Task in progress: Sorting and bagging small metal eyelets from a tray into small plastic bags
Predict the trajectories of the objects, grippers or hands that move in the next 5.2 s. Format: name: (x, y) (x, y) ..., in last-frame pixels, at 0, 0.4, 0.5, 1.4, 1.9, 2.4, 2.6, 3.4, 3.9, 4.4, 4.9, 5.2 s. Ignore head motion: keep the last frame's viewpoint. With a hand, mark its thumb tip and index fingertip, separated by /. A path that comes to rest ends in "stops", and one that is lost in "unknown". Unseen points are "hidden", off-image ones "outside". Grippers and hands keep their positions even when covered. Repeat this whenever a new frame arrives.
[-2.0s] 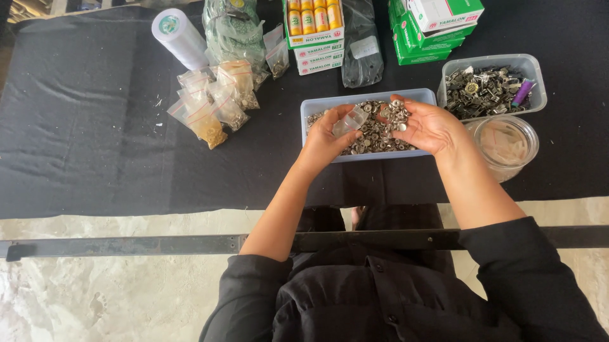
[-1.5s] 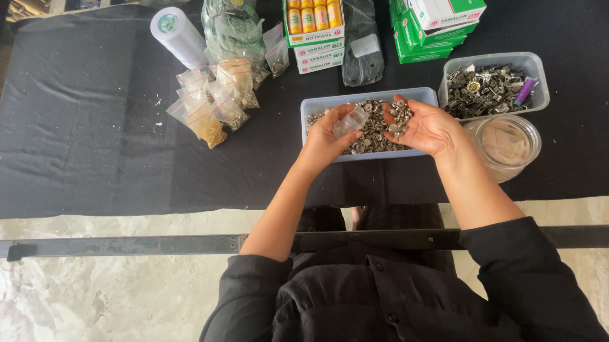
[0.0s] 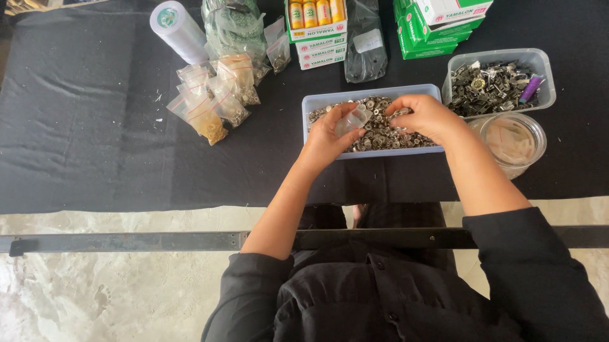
small clear zip bag: (352, 120) (354, 120) (356, 121) (359, 119) (360, 119) (360, 119) (360, 119) (360, 117) (356, 114) (338, 103) (338, 95) (350, 103)
handful of silver eyelets: (399, 118) (394, 118) (393, 118) (384, 108) (380, 100) (379, 103) (380, 104) (373, 107) hidden hidden hidden hidden
left hand: (366, 135)/(355, 107) (366, 136)/(358, 108) (367, 136)/(359, 109) (370, 134)/(362, 108) (368, 133)/(360, 108) (369, 133)/(360, 107) (368, 133)/(360, 108) (368, 133)/(359, 107) (363, 130)/(353, 107) (348, 111)/(339, 96) (347, 103)/(338, 86) (362, 115)/(350, 93)
right hand: (393, 122)/(387, 112) (394, 106)/(387, 103) (392, 109)/(386, 104) (376, 112)/(372, 103) (376, 109)/(369, 99) (379, 110)/(370, 102) (380, 111)/(369, 104) (378, 111)/(360, 101) (385, 125)/(378, 116) (384, 134)/(380, 130) (392, 117)/(392, 109) (392, 117)/(389, 108)

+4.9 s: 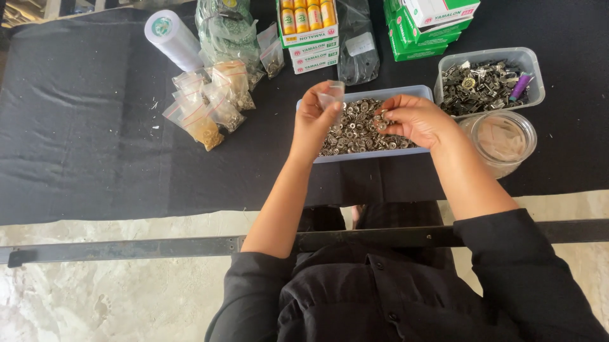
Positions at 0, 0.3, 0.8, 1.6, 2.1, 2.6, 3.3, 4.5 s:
small clear zip bag: (330, 96) (342, 104) (346, 112) (346, 115) (346, 117) (346, 116) (345, 117) (331, 109)
handful of silver eyelets: (381, 122) (381, 120) (386, 115) (364, 98) (360, 106) (363, 105) hidden hidden
left hand: (339, 104)/(330, 87) (355, 115)/(342, 94) (357, 125)/(347, 100) (363, 128)/(353, 102) (361, 126)/(351, 100) (363, 127)/(353, 102) (362, 128)/(351, 103) (330, 105)/(331, 87)
right hand: (385, 116)/(384, 109) (385, 117)/(381, 108) (388, 111)/(381, 101) (362, 106)/(350, 94) (362, 108)/(348, 105) (360, 108)/(347, 105) (360, 102)/(343, 107) (402, 86)/(370, 75)

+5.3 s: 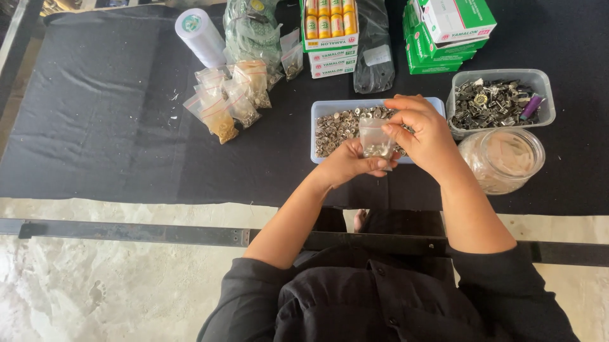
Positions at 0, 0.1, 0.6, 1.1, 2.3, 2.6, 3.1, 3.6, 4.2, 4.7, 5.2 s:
small clear zip bag: (377, 139) (377, 141) (380, 151) (353, 169) (199, 122) stops
small clear zip bag: hidden hidden hidden hidden hidden hidden hidden hidden (449, 156) (392, 153) (381, 202)
left hand: (390, 165)/(393, 149) (390, 166)/(391, 153) (388, 177)/(387, 170) (355, 182)/(357, 177) (203, 133)/(167, 133) (229, 131)/(184, 129) (359, 151)/(354, 119) (358, 154)/(356, 125) (422, 168)/(421, 117) (393, 160)/(388, 154) (387, 209)/(394, 188)
right hand: (382, 127)/(389, 129) (383, 128)/(391, 132) (387, 136)/(392, 140) (360, 160)/(365, 164) (446, 166)/(445, 158) (499, 93)/(494, 91) (518, 132)/(514, 135) (523, 145)/(529, 167) (479, 139)/(471, 139) (402, 161)/(399, 148) (379, 206)/(399, 220)

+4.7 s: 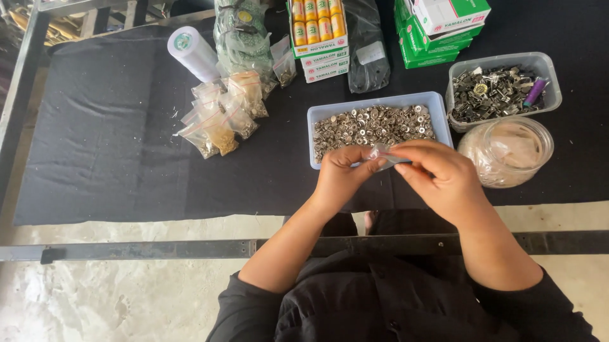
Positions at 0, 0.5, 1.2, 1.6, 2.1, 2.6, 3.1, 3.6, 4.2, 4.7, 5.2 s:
small clear zip bag: (385, 157) (380, 205) (363, 215) (330, 180) (323, 128) (344, 119) (346, 121) (359, 120) (370, 120) stops
handful of silver eyelets: hidden hidden hidden hidden hidden (382, 136) (389, 122) (391, 107) (391, 103) stops
left hand: (388, 162)/(383, 157) (387, 212)/(392, 190) (378, 232)/(388, 208) (337, 184)/(343, 160) (331, 128)/(322, 103) (356, 132)/(343, 103) (358, 133)/(345, 108) (369, 132)/(359, 106) (378, 133)/(372, 106) (376, 133)/(368, 106) (375, 134)/(366, 107)
right hand: (395, 165)/(391, 152) (377, 211)/(400, 222) (374, 228)/(380, 228) (368, 145)/(359, 138) (364, 148)/(367, 147) (380, 154)/(372, 126) (387, 117)/(383, 111) (394, 109)/(387, 96) (384, 111)/(379, 97) (382, 114)/(374, 101) (380, 112)/(373, 97)

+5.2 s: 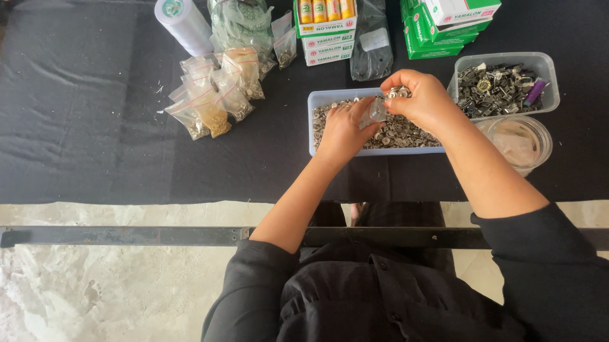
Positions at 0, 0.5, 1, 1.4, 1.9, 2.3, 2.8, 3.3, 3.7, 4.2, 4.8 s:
small clear zip bag: (374, 111) (373, 113) (373, 111) (374, 112) (374, 111) (373, 111) (371, 110) (351, 101) (359, 106) (369, 111) (370, 111)
handful of silver eyelets: hidden hidden hidden hidden hidden hidden hidden (390, 123) (400, 112) (403, 110) (392, 94)
left hand: (379, 127)/(372, 98) (379, 128)/(372, 99) (377, 127)/(372, 99) (377, 127)/(372, 99) (378, 127)/(372, 100) (378, 128)/(372, 100) (376, 126)/(369, 99) (368, 112)/(352, 86) (374, 121)/(360, 94) (379, 125)/(368, 96) (379, 126)/(371, 98)
right hand: (390, 104)/(384, 87) (387, 108)/(378, 96) (392, 108)/(385, 97) (389, 108)/(381, 94) (394, 107)/(380, 91) (391, 107)/(370, 88) (405, 112)/(387, 103) (388, 133)/(381, 125) (403, 111)/(398, 101) (403, 110)/(399, 100) (386, 103)/(382, 91)

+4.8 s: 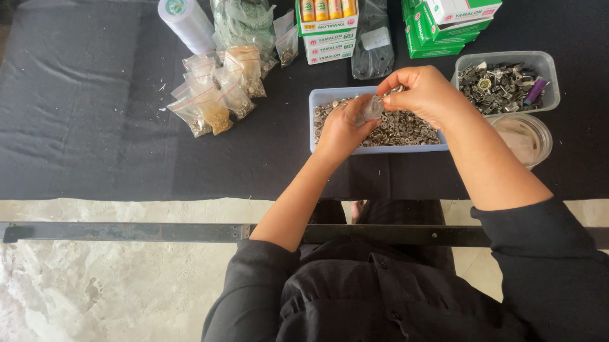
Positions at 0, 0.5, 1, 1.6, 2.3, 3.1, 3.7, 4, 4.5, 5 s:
small clear zip bag: (370, 109) (370, 109) (370, 109) (368, 108) (359, 105) (364, 124) (384, 124) (379, 124) (377, 118) (375, 121)
left hand: (379, 125)/(371, 96) (379, 123)/(371, 96) (379, 122)/(369, 95) (377, 120)/(368, 95) (369, 111)/(360, 90) (372, 122)/(368, 84) (384, 140)/(389, 121) (385, 122)/(388, 120) (385, 122)/(383, 124) (373, 119)/(375, 122)
right hand: (386, 101)/(382, 89) (387, 102)/(378, 89) (390, 103)/(373, 96) (398, 70)/(362, 68) (434, 69)/(379, 52) (374, 112)/(377, 111) (384, 114)/(386, 109) (383, 114)/(384, 112) (386, 104)/(384, 104) (389, 117)/(389, 110)

